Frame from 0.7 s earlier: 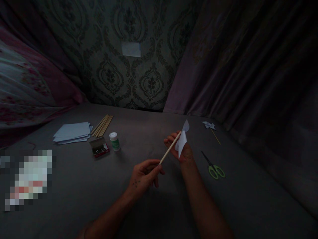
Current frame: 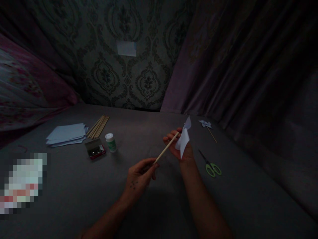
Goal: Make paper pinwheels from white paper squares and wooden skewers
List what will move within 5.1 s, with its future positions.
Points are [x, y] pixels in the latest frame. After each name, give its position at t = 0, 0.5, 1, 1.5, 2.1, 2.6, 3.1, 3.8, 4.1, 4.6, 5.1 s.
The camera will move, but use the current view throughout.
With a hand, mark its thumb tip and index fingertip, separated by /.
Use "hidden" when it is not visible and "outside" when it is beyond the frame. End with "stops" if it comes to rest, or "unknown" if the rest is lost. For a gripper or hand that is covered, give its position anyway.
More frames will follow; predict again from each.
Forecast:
white paper pinwheel head: [185, 135] [183, 136] [182, 134] [190, 138] [192, 140] [189, 140] [188, 138] stops
left hand: [159, 164]/[158, 161] [157, 164]/[160, 162] [158, 165]/[163, 162] [157, 167]/[162, 163] [155, 168]/[161, 163] [158, 170]/[163, 165] stops
right hand: [179, 129]/[180, 131] [179, 131]/[178, 132] [178, 132]/[179, 134] [184, 129]/[183, 135] [185, 129]/[184, 138] [184, 130]/[183, 139] [185, 130]/[181, 137] [185, 130]/[182, 138] [184, 129]/[182, 138] [186, 130]/[183, 139] [184, 129]/[183, 139]

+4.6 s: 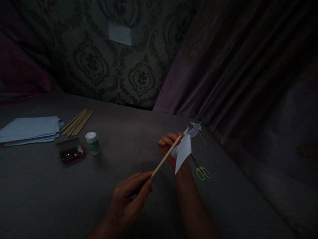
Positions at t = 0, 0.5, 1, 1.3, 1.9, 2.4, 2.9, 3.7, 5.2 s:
wooden skewer: [163, 161] [163, 161] [163, 161] [162, 161] [162, 161] [162, 162] [161, 161] [164, 163] [138, 229]
white paper pinwheel head: [185, 143] [183, 143] [184, 143] [183, 143] [183, 143] [181, 143] [183, 140] [184, 142] [166, 184]
left hand: [151, 182]/[158, 175] [151, 181]/[159, 175] [150, 182]/[158, 174] [149, 182]/[158, 173] [149, 182]/[158, 174] [149, 183]/[158, 174] [150, 180]/[156, 176] [152, 184]/[160, 179] outside
right hand: [185, 134]/[179, 144] [182, 134]/[180, 144] [184, 135]/[180, 143] [183, 135]/[180, 143] [180, 137]/[178, 137] [179, 137]/[177, 140] [184, 132]/[181, 139] [184, 136]/[181, 143] [163, 177]/[160, 181]

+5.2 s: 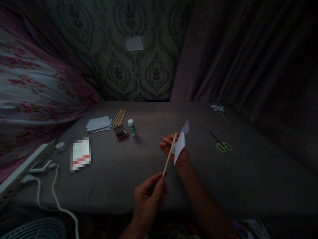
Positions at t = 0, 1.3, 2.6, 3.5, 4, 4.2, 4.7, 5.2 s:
wooden skewer: [167, 163] [171, 164] [175, 164] [179, 159] [167, 140] [164, 135] [167, 135] [168, 140]
white paper pinwheel head: [181, 139] [187, 140] [195, 145] [198, 140] [176, 114] [172, 111] [172, 115] [170, 121]
left hand: [164, 179]/[167, 175] [167, 180]/[170, 174] [163, 184]/[171, 173] [168, 175]/[175, 167] [166, 148]/[168, 145] [165, 139]/[166, 139] [170, 136]/[170, 138] [172, 136]/[171, 141]
right hand: [178, 133]/[177, 138] [186, 135]/[183, 140] [192, 135]/[188, 141] [196, 135]/[193, 136] [177, 116]/[177, 116] [173, 111]/[173, 113] [173, 115]/[173, 117] [170, 121]/[171, 123]

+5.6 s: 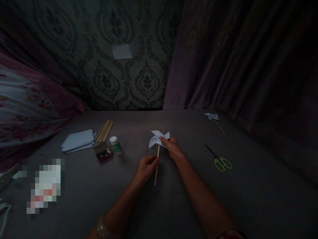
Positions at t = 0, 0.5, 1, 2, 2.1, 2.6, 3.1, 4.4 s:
wooden skewer: [158, 162] [153, 156] [154, 154] [157, 156] [157, 157] [157, 157] [159, 158] [156, 153]
white paper pinwheel head: [159, 138] [153, 131] [156, 129] [161, 132] [161, 131] [161, 132] stops
left hand: [163, 158]/[162, 163] [156, 153]/[157, 153] [157, 153]/[157, 152] [160, 156]/[161, 156] [160, 156]/[161, 155] [161, 156]/[162, 156] [162, 157]/[163, 157] [158, 157]/[159, 154]
right hand: [159, 137]/[160, 139] [167, 128]/[165, 133] [166, 134]/[164, 126] [166, 136]/[166, 131] [167, 137]/[166, 131] [169, 136]/[167, 133] [168, 133]/[168, 131] [158, 132]/[163, 134]

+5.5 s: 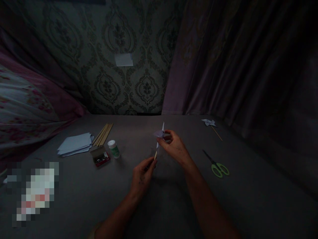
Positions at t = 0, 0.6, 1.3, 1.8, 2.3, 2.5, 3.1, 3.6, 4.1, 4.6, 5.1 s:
wooden skewer: [155, 157] [156, 157] [154, 163] [154, 162] [155, 155] [153, 155] [150, 153] [152, 155] [154, 155] [156, 156] [153, 156]
white paper pinwheel head: [161, 135] [162, 136] [157, 136] [159, 136] [165, 136] [162, 134] [154, 129] [159, 130] [161, 131] [167, 135] [159, 132]
left hand: [156, 161]/[158, 159] [157, 162]/[159, 160] [156, 159]/[158, 159] [157, 160]/[158, 158] [156, 159]/[158, 159] [154, 159]/[154, 160] [151, 157]/[152, 155] [153, 158]/[154, 157] stops
right hand: [157, 138]/[162, 132] [160, 138]/[163, 135] [160, 143]/[160, 136] [160, 140]/[160, 136] [184, 135]/[175, 122] [183, 137]/[173, 126] [164, 145]/[155, 141] [176, 143]/[171, 133] [179, 141]/[173, 131] [183, 137]/[176, 126] [174, 143]/[167, 143]

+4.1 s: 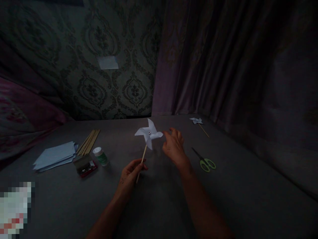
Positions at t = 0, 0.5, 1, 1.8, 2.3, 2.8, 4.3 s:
white paper pinwheel head: [150, 133] [155, 136] [147, 135] [150, 136] [149, 137] [152, 136] [132, 137]
right hand: [168, 142]/[162, 132] [171, 138]/[164, 127] [163, 144]/[156, 144] [169, 140]/[162, 128] [168, 141]/[160, 139] [170, 136]/[162, 126] [154, 167]/[153, 166]

